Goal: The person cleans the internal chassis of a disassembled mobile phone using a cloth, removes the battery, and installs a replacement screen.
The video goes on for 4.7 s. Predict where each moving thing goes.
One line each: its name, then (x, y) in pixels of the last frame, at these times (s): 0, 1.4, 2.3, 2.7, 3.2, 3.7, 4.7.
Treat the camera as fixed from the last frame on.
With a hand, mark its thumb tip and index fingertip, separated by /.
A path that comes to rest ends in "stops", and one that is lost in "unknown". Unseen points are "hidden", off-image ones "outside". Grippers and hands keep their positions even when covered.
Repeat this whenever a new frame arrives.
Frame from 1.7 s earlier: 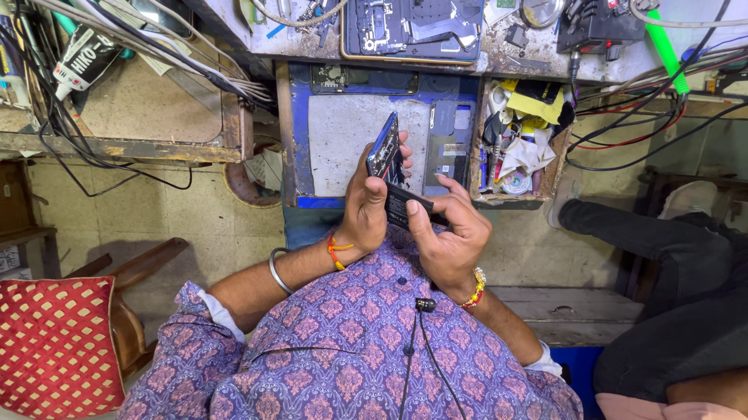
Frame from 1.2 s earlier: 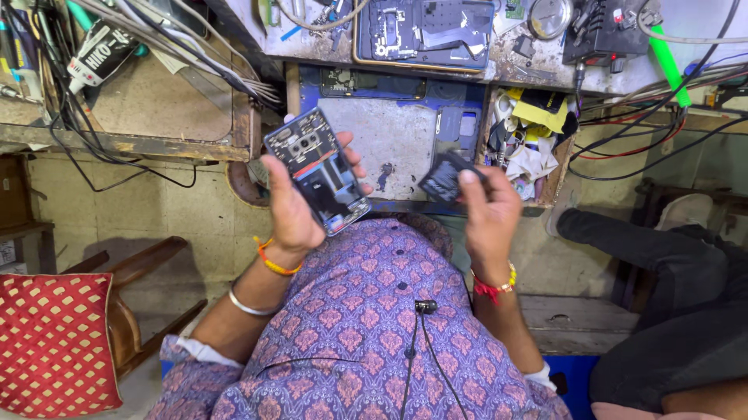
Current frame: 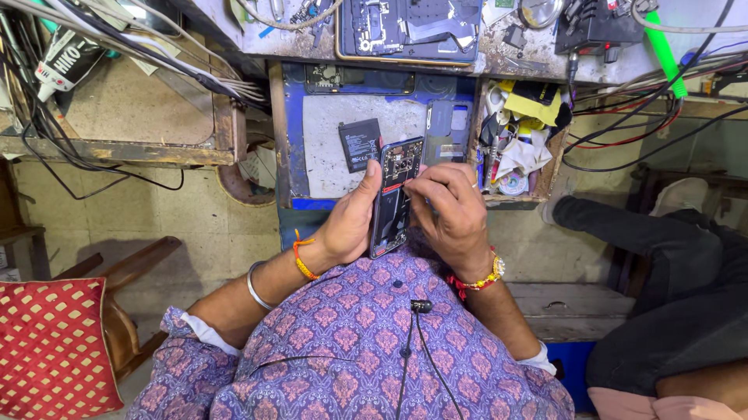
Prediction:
opened phone chassis: (395, 196) (403, 208) (408, 211) (409, 213) stops
left hand: (372, 165)/(421, 170) (384, 174)/(422, 193) (391, 180)/(427, 197) (392, 181)/(429, 201) (398, 183)/(435, 190) (392, 185)/(429, 200) (391, 175)/(436, 189)
right hand: (407, 190)/(412, 181) (419, 205)/(425, 194) (422, 206)/(432, 197) (424, 208)/(435, 197) (429, 204)/(436, 196) (427, 210)/(435, 202) (428, 212)/(436, 194)

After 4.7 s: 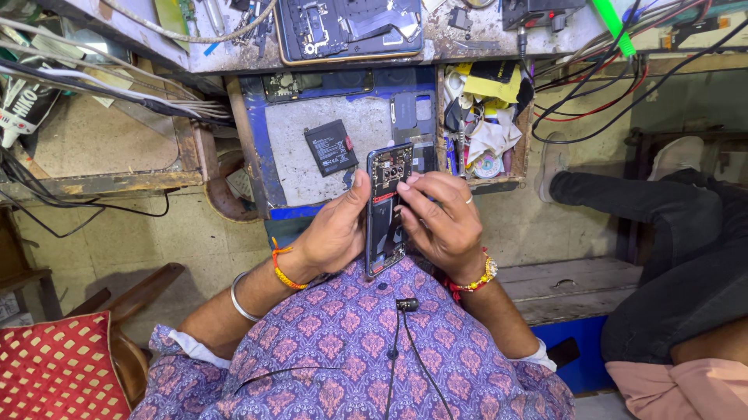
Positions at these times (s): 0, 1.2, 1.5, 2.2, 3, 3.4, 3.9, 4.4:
opened phone chassis: (388, 210) (361, 163) (361, 156) (370, 149) (360, 155) (370, 165) (366, 144) (406, 133)
yellow-backed replacement screen: hidden hidden hidden (330, 122) hidden hidden hidden (337, 148)
left hand: (358, 174)/(408, 182) (312, 147)/(381, 123) (315, 149)/(378, 115) (311, 143)/(378, 120) (326, 147)/(373, 130) (337, 147)/(389, 145) (341, 158)/(377, 127) (304, 147)/(348, 115)
right hand: (399, 206)/(402, 187) (382, 230)/(419, 180) (372, 220)/(413, 164) (380, 216)/(419, 182) (390, 202)/(420, 167) (394, 173)/(401, 165) (367, 212)/(410, 147) (399, 202)/(434, 146)

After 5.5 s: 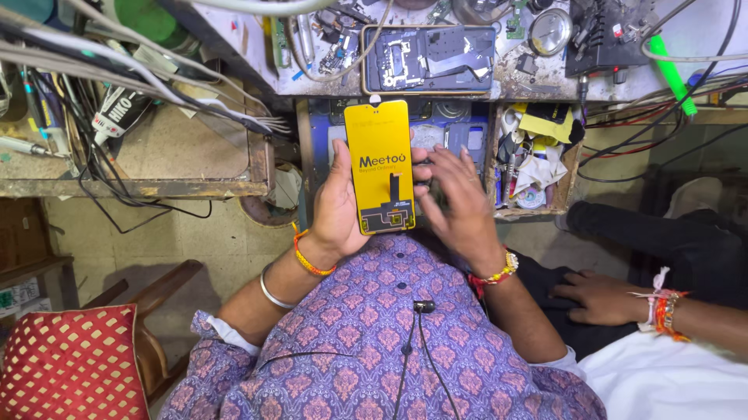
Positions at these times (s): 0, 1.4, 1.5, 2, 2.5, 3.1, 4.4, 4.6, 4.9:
opened phone chassis: hidden (383, 161) (383, 161) (383, 161) (386, 169) (338, 171) (248, 271) (294, 252) (374, 233)
black phone battery: (388, 164) (388, 164) (388, 164) (388, 164) (388, 164) (388, 164) (217, 155) (208, 158) (208, 158)
left hand: (334, 142)/(406, 137) (365, 170)/(388, 152) (371, 174)/(392, 155) (415, 195)/(425, 157) (387, 199)/(416, 150) (332, 189)/(342, 129) (189, 279)/(265, 235) (259, 237)/(311, 220) (378, 207)/(407, 221)

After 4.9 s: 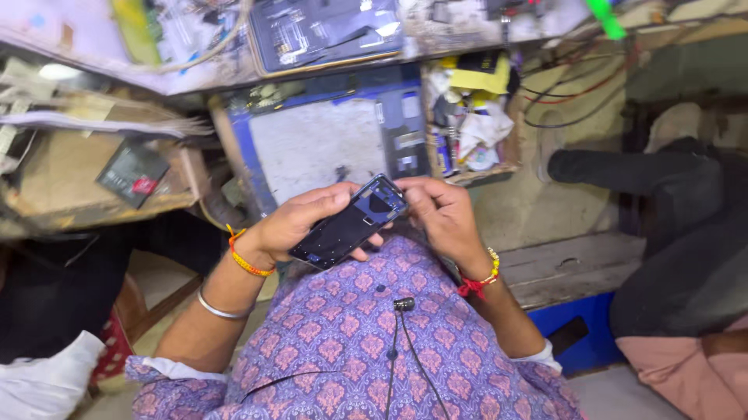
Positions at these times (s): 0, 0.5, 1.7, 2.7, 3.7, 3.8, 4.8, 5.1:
opened phone chassis: (349, 222) (378, 210) (358, 218) (291, 238) (355, 223) (358, 221) (365, 221) (369, 217)
crumpled white cloth: (485, 128) (513, 137) (524, 90) (524, 90) (506, 87) (511, 91) (498, 127) (498, 127)
left hand: (342, 193)/(377, 204) (380, 177)/(418, 188) (350, 190)/(389, 192) (260, 218)/(314, 202) (350, 197)/(391, 193) (353, 197)/(393, 193) (366, 191)/(404, 190) (370, 190)/(407, 192)
right hand: (407, 193)/(394, 186) (486, 152)/(496, 140) (472, 149)/(475, 139) (369, 135)/(378, 134) (494, 128)/(510, 93) (485, 122)/(503, 82) (505, 189)/(507, 175) (528, 168)/(535, 158)

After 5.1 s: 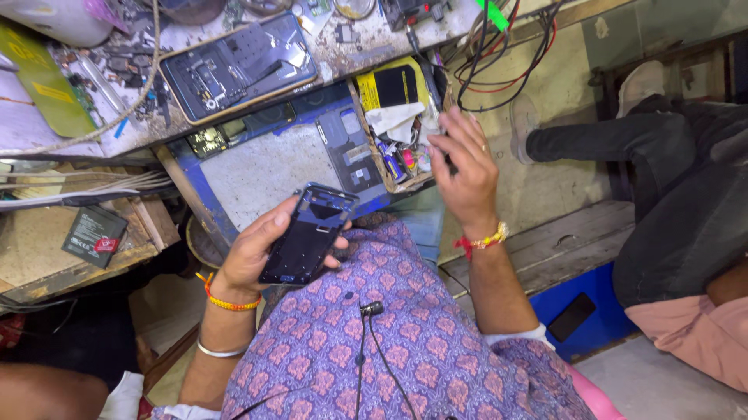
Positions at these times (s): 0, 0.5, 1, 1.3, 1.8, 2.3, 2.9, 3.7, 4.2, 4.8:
opened phone chassis: (309, 234) (334, 229) (330, 231) (337, 230) (333, 230) (336, 231) (356, 226) (410, 160) (411, 158) (452, 173)
crumpled white cloth: (395, 120) (372, 100) (373, 137) stops
yellow paper sheet: hidden hidden hidden hidden hidden (383, 88) (362, 105) stops
left hand: (282, 214)/(329, 204) (317, 204)/(357, 206) (310, 204)/(352, 202) (320, 203)/(358, 206) (315, 206)/(355, 206) (318, 208)/(355, 209) (347, 197)/(383, 203) (350, 181)/(363, 170) (353, 192)/(357, 155) (319, 209)/(321, 192)
right hand: (439, 150)/(439, 139) (372, 123)/(371, 84) (389, 122)/(378, 94) (416, 108)/(409, 75) (410, 109)/(420, 90) (408, 111)/(399, 96) (409, 192)/(406, 174) (464, 151)/(454, 148) (458, 150)/(461, 138) (533, 183)/(539, 170)

